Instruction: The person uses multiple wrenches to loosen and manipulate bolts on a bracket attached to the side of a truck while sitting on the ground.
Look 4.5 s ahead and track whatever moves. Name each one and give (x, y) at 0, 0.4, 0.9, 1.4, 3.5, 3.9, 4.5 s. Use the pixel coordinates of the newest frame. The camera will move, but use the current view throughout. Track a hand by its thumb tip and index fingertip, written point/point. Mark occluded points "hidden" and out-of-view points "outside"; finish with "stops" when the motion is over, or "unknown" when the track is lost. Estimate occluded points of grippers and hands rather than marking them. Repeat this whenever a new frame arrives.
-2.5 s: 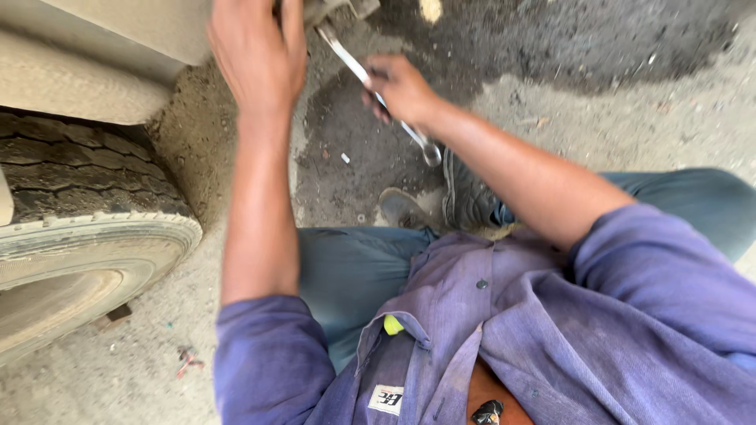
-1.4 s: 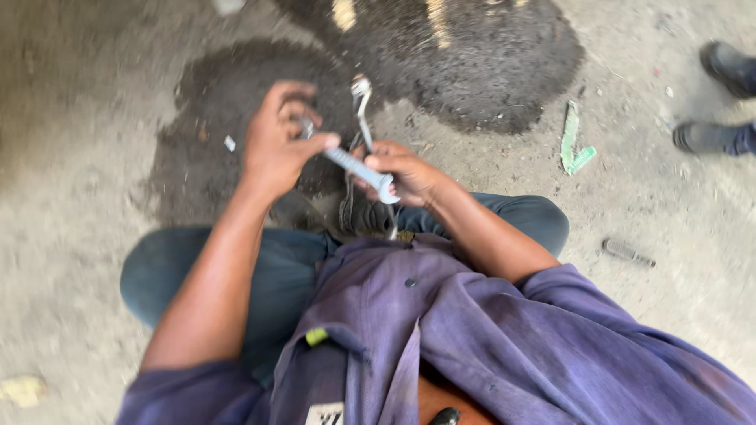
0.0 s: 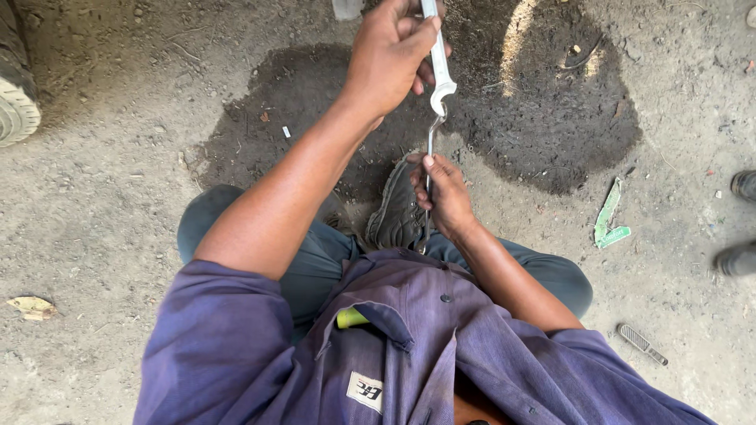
silver double ring wrench: (429, 177) (424, 175) (420, 136) (417, 92) (458, 181) (464, 175) (473, 166)
silver open-ended wrench: (435, 35) (422, 36) (403, 36) (409, 42) hidden hidden (372, 62)
left hand: (435, 19)/(439, 14) (427, 8)/(433, 33) (413, 18)/(412, 27) (425, 20)/(421, 22) (378, 87)/(378, 90) (376, 97)/(361, 92) (384, 74)/(365, 64)
right hand: (427, 158)/(410, 161) (427, 161)/(408, 154) (418, 126)/(407, 115) (421, 58)/(410, 46) (439, 172)/(438, 171) unknown

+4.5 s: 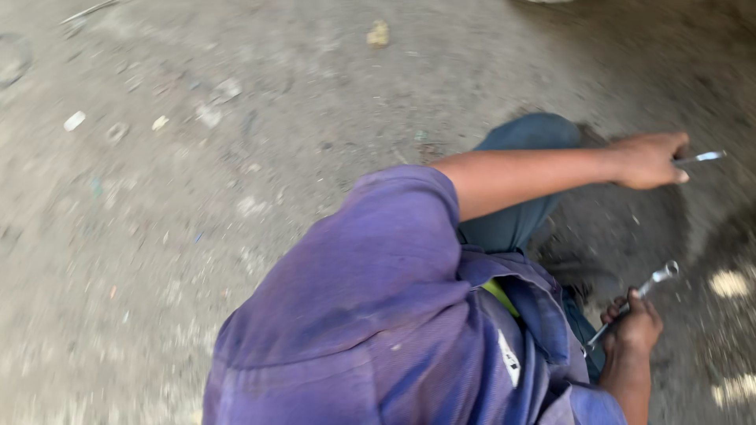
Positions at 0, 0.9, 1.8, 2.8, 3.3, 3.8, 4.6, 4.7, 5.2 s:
silver double ring wrench: (626, 309) (709, 274) outside outside (672, 240) (643, 252) (633, 249) (631, 249) (622, 247)
silver open-ended wrench: (688, 159) outside outside outside outside outside outside outside outside
left hand: (683, 176)/(678, 155) outside outside outside outside outside outside outside outside
right hand: (634, 290)/(630, 290) (708, 252)/(705, 245) outside outside (689, 230)/(688, 218) (655, 236)/(651, 228) (642, 231)/(636, 226) (640, 231)/(636, 224) (631, 230)/(626, 223)

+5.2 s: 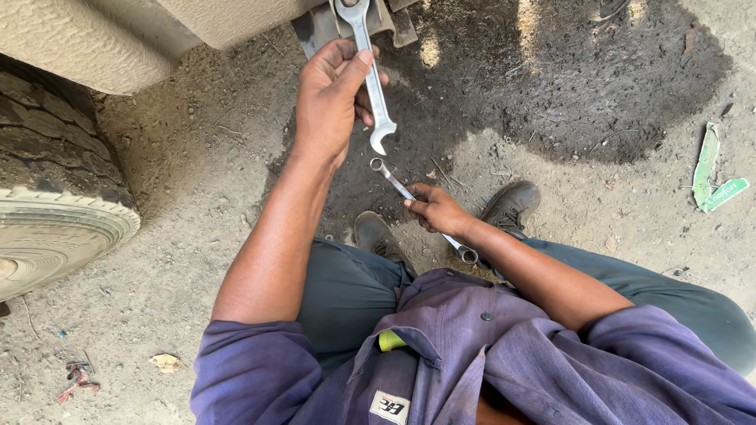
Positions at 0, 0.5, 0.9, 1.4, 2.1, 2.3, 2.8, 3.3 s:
silver double ring wrench: (423, 210) (427, 210) (422, 206) (427, 208) (425, 207) (416, 163) (314, 119) (283, 118)
silver open-ended wrench: (370, 71) (385, 110) (373, 74) (375, 73) (371, 60) (360, 56) (300, 66) (305, 67)
left hand: (367, 52)/(373, 57) (388, 98)/(390, 96) (372, 65)/(378, 65) (376, 60)/(377, 56) (371, 44)/(367, 49) (357, 37)/(333, 30) (316, 64)/(289, 8) (321, 62)/outside
right hand: (406, 204)/(403, 200) (406, 196)/(404, 187) (403, 195)/(400, 186) (406, 195)/(404, 190) (408, 198)/(405, 193) (408, 159)/(400, 148) (306, 116)/(305, 89) (281, 111)/(290, 66)

